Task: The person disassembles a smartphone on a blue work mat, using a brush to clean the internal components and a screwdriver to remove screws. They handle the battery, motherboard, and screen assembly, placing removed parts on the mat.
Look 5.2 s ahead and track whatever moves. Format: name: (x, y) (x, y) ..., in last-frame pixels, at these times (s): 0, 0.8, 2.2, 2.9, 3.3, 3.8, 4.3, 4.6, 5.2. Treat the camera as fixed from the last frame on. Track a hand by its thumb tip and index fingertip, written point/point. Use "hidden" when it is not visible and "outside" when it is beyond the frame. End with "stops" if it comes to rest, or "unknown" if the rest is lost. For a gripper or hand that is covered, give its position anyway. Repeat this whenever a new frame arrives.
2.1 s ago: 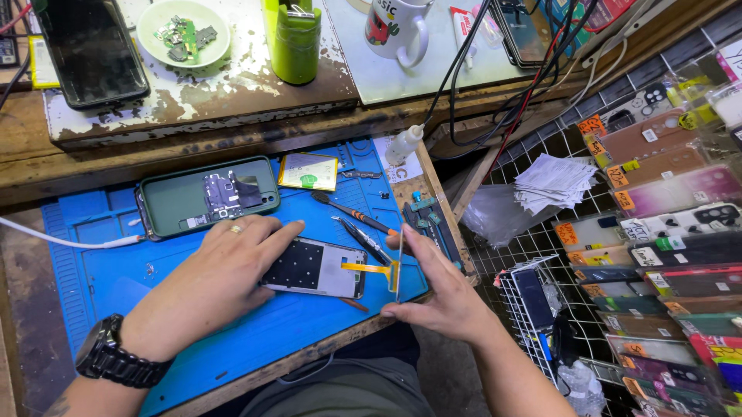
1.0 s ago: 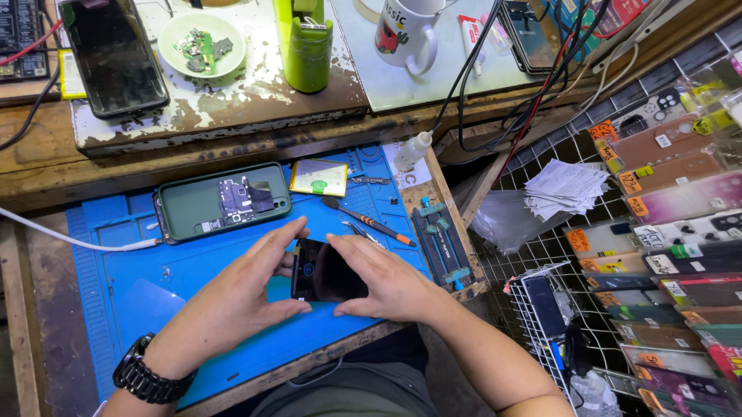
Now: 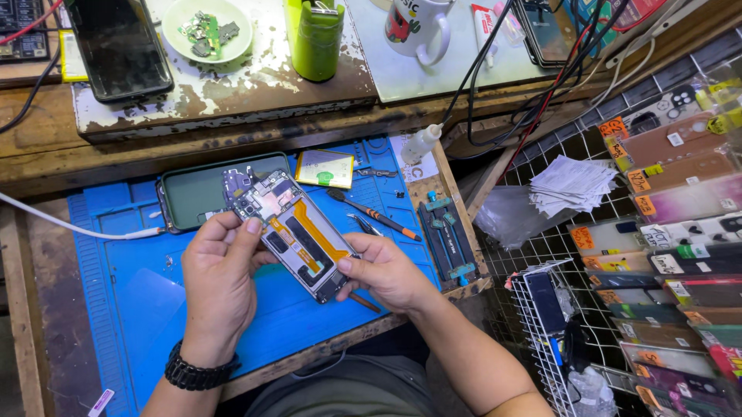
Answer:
opened smartphone chassis: (297, 236) (282, 240) (278, 268) (296, 277) (309, 285) (307, 287) (311, 290) stops
left hand: (251, 221)/(258, 213) (251, 227)/(254, 206) (236, 263)/(250, 222) (258, 275)/(295, 229) (277, 283)/(304, 254) (276, 280)/(306, 254) (288, 284)/(308, 260) (291, 289)/(308, 264) (294, 290)/(308, 265)
right hand: (341, 262)/(322, 252) (344, 273)/(339, 245) (340, 310)/(332, 302) (326, 267)/(335, 220) (314, 256)/(318, 203) (317, 259)/(321, 204) (318, 260)/(319, 220) (317, 262)/(317, 225) (322, 263)/(320, 227)

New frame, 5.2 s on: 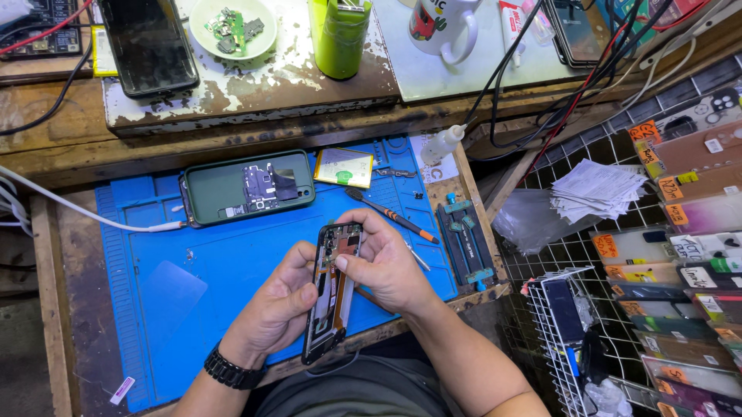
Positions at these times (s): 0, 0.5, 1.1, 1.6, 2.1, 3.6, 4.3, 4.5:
opened smartphone chassis: (330, 292) (340, 262) (338, 270) (335, 272) (334, 271) (293, 205) (294, 216) (291, 219)
yellow-edged phone battery: (343, 168) (343, 168) (343, 168) (343, 168) (343, 168) (305, 216) (302, 226) (300, 230)
left hand: (311, 287)/(325, 262) (335, 286)/(338, 246) (329, 261)/(338, 250) (327, 258)/(337, 253) (328, 261)/(333, 244) (290, 228)/(272, 182) (289, 232)/(276, 193) (289, 232)/(277, 197)
right hand: (339, 261)/(338, 224) (352, 238)/(354, 205) (351, 247)/(345, 214) (349, 249)/(341, 216) (347, 243)/(345, 211) (322, 221)/(321, 192) (326, 225)/(325, 204) (324, 228)/(322, 219)

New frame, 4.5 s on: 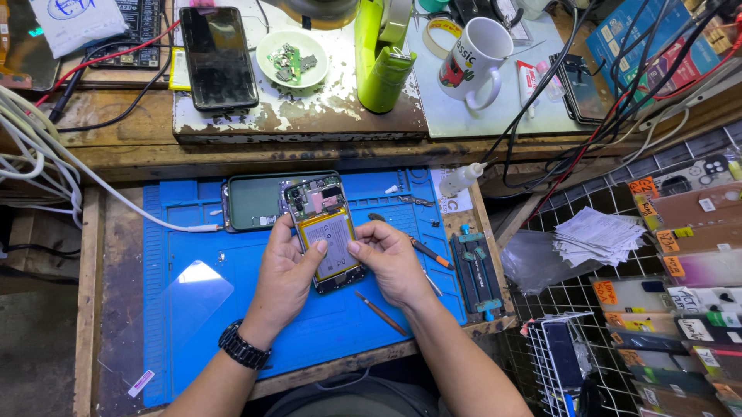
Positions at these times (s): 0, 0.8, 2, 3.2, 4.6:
opened smartphone chassis: (325, 233) (327, 229) (336, 243) (311, 231) (289, 230)
yellow-edged phone battery: (328, 244) (333, 240) (340, 252) (356, 295) (410, 316)
left hand: (325, 243)/(316, 210) (328, 247)/(321, 213) (320, 251)/(338, 221) (278, 227)/(311, 201) (248, 223)/(290, 192)
right hand: (352, 245)/(350, 236) (348, 249)/(353, 222) (341, 267)/(351, 231) (366, 305)/(383, 293) (410, 333)/(405, 324)

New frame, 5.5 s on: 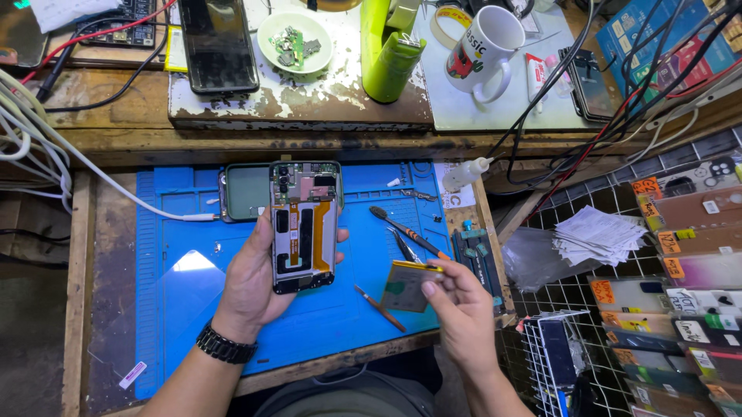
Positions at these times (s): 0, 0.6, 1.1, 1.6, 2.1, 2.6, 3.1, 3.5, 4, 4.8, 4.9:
opened smartphone chassis: (304, 227) (326, 234) (324, 232) (330, 233) (334, 240) (337, 243) (339, 242) (339, 242) (342, 243) (346, 245) (347, 245)
yellow-edged phone battery: (410, 286) (328, 252) (327, 250) (329, 247) (332, 252) (334, 254) (336, 255) (335, 253) (336, 254) stops
left hand: (259, 212)/(314, 191) (293, 228)/(325, 205) (322, 243)/(323, 205) (333, 249)/(330, 206) (333, 250)/(335, 208) (340, 256)/(343, 220) (341, 258)/(341, 218) (340, 259)/(342, 218) (342, 260)/(340, 217) stops
right hand: (427, 287)/(430, 264) (349, 248)/(348, 221) (348, 244)/(353, 218) (344, 244)/(358, 208) (357, 238)/(361, 213) (366, 224)/(359, 214) (359, 222)/(356, 209) (350, 231)/(379, 181) (338, 229)/(365, 180) (345, 232)/(364, 188) (344, 231)/(364, 188)

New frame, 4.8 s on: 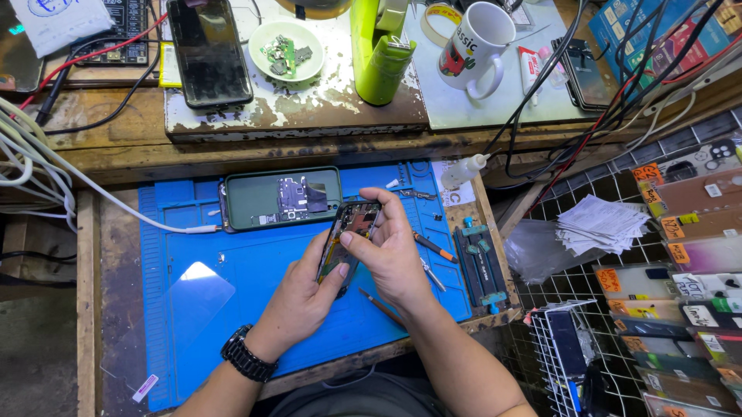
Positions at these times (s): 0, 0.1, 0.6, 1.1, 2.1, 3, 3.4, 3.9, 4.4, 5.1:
left hand: (346, 268)/(342, 223) (345, 268)/(343, 224) (346, 269)/(346, 226) (347, 271)/(349, 227) (349, 272)/(351, 230) (351, 274)/(352, 232) (348, 270)/(352, 230) (351, 272)/(357, 237) stops
right hand: (344, 237)/(362, 192) (344, 236)/(361, 192) (346, 237)/(362, 195) (347, 236)/(363, 198) (350, 237)/(365, 197) (350, 238)/(366, 201) (366, 239)/(369, 196) (377, 239)/(374, 200) (370, 238)/(371, 203) (370, 238)/(370, 208)

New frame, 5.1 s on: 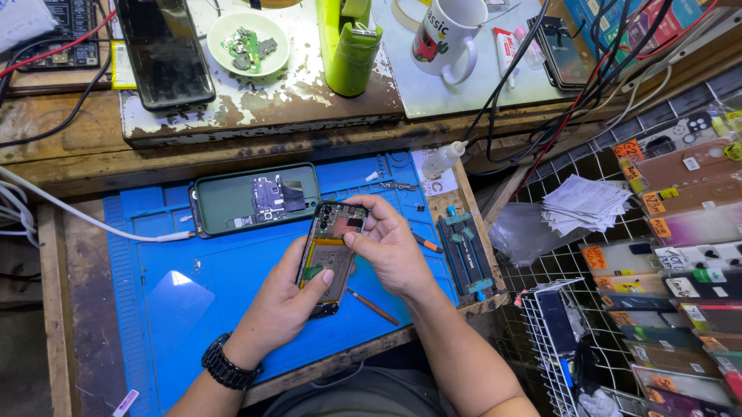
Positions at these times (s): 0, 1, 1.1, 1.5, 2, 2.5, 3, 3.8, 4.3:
opened smartphone chassis: (329, 258) (333, 261) (333, 261) (335, 260) (336, 264) (209, 283) (218, 290) (319, 302) (340, 280)
yellow-edged phone battery: (326, 270) (329, 273) (330, 272) (331, 272) (332, 275) (211, 295) (219, 298) (312, 310) (335, 291)
black motherboard cover plate: (277, 197) (277, 197) (277, 197) (277, 197) (277, 197) (267, 194) (302, 191) (387, 268) (404, 279)
left hand: (330, 273)/(332, 235) (335, 276)/(337, 239) (335, 277)/(337, 240) (336, 275)/(341, 240) (334, 276)/(332, 249) (219, 298)/(207, 267) (212, 299)/(199, 269) (312, 301)/(311, 271) (342, 303)/(326, 255)
right hand: (346, 235)/(345, 203) (350, 238)/(351, 208) (349, 239)/(352, 209) (353, 241)/(352, 210) (363, 237)/(360, 211) (283, 209)/(279, 185) (310, 201)/(304, 179) (406, 276)/(403, 259) (423, 293)/(421, 275)

